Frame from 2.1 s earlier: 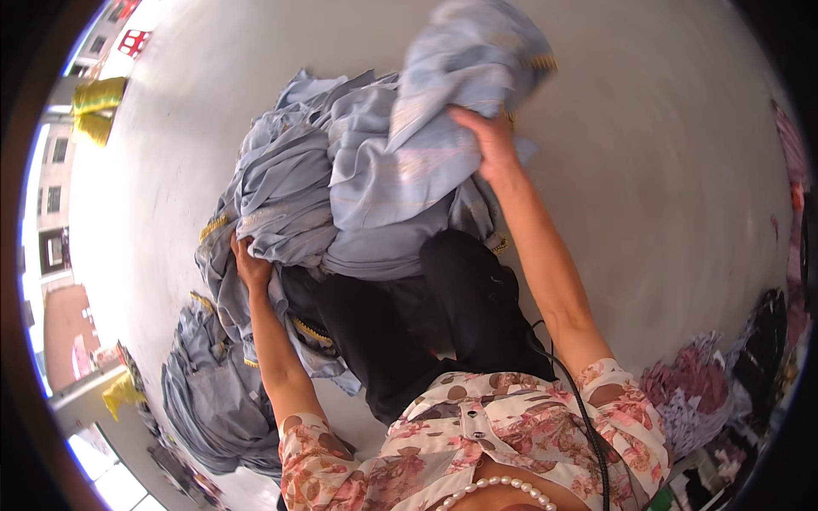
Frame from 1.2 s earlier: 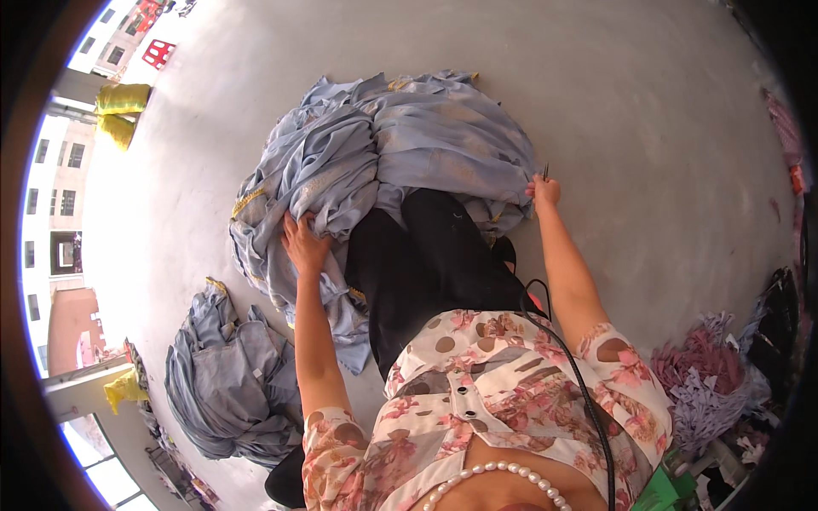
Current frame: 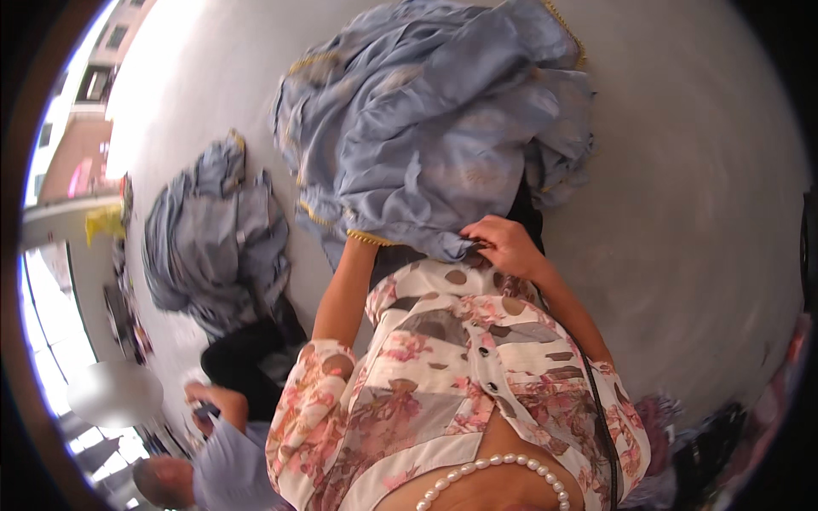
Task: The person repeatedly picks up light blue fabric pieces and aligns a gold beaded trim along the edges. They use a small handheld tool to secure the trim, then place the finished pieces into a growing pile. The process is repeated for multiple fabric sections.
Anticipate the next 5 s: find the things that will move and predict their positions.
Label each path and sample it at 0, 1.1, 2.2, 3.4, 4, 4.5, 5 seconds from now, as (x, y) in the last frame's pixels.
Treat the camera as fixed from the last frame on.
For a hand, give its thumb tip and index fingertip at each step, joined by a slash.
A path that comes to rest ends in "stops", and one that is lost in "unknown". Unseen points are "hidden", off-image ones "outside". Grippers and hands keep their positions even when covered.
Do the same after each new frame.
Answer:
light blue garment with gold beaded trim: (428, 153) (402, 176) (400, 175) (406, 178) (426, 169) (430, 135) (415, 149)
small black thread snips: (476, 244) (412, 196) (405, 200) (463, 152) (509, 158) (538, 163) (474, 207)
left hand: (364, 160)/(389, 149) (365, 205)/(368, 193) (370, 198)/(376, 188) (368, 239)/(365, 197) (301, 256)/(294, 248) (473, 158)/(471, 145) (452, 173)/(457, 156)
right hand: (476, 247)/(467, 232) (415, 210)/(419, 185) (412, 212)/(412, 190) (444, 158)/(457, 140) (542, 125)/(550, 122) (524, 161)/(528, 149) (484, 203)/(473, 186)

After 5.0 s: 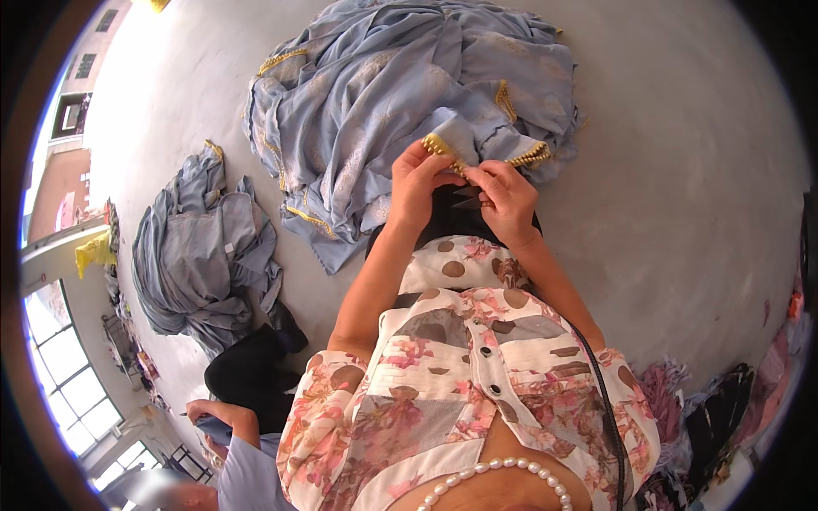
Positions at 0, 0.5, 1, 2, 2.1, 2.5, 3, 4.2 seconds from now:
light blue garment with gold beaded trim: (403, 138) (411, 146) (425, 126) (416, 128) (419, 129) (424, 127) (430, 122) (404, 128)
small black thread snips: (470, 193) (494, 190) (522, 188) (533, 164) (533, 160) (534, 155) (528, 159) hidden
left hand: (445, 159)/(448, 142) (490, 176)/(486, 160) (475, 144)/(483, 137) (471, 159)/(485, 148) (470, 158)/(489, 153) (471, 152)/(489, 157) (499, 161)/(501, 169) (228, 161)/(224, 150)
right hand: (481, 188)/(468, 172) (453, 232)/(449, 227) (499, 197)/(515, 178) (513, 166)/(513, 162) (520, 163)/(514, 166) (529, 153)/(526, 149) (524, 168)/(539, 161) (500, 111)/(504, 114)

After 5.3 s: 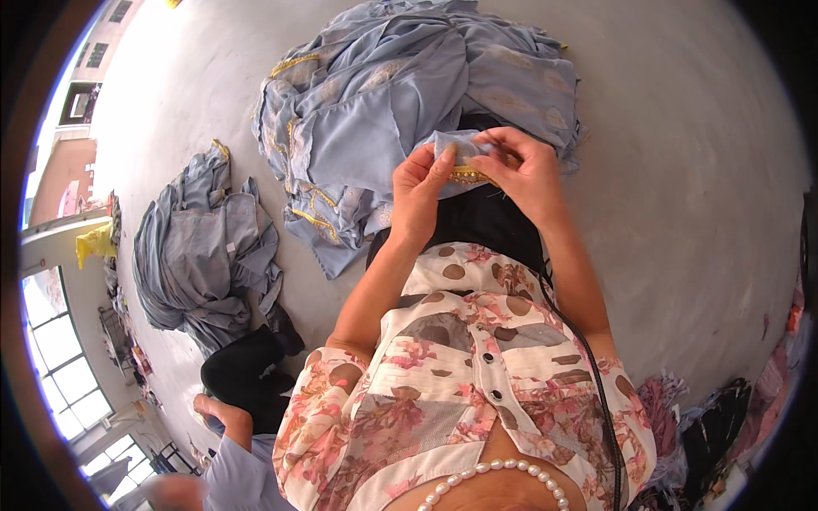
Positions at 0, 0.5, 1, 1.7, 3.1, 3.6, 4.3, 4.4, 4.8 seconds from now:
small black thread snips: (501, 149) (503, 137) (496, 153) (567, 194) (497, 144) (487, 150) (495, 172) (495, 169) (502, 159)
left hand: (450, 152)/(458, 147) (441, 160)/(443, 140) (452, 165)/(450, 141) (410, 136)/(416, 124) (441, 146)/(456, 143) (443, 147)/(458, 146) (429, 143)/(449, 135) stops
right hand: (480, 151)/(486, 145) (497, 140)/(504, 134) (488, 153)/(501, 145) (547, 197)/(548, 183) (494, 149)/(504, 141) (486, 157)/(497, 148) (491, 184)/(505, 165) (490, 180)/(503, 163) (505, 164)/(517, 157)

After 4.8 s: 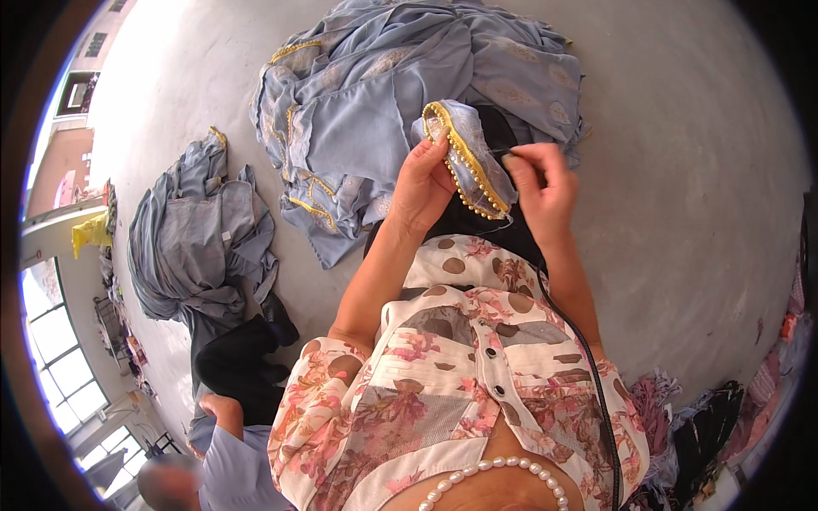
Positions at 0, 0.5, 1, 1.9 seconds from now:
small black thread snips: (506, 152) (500, 163) (500, 154) (516, 171)
left hand: (437, 135)/(456, 127) (433, 139)/(453, 123) (437, 136)/(457, 127) (407, 118)/(428, 106)
right hand: (510, 157)/(521, 150) (488, 171)/(500, 157) (495, 163)/(505, 154) (512, 180)/(528, 165)

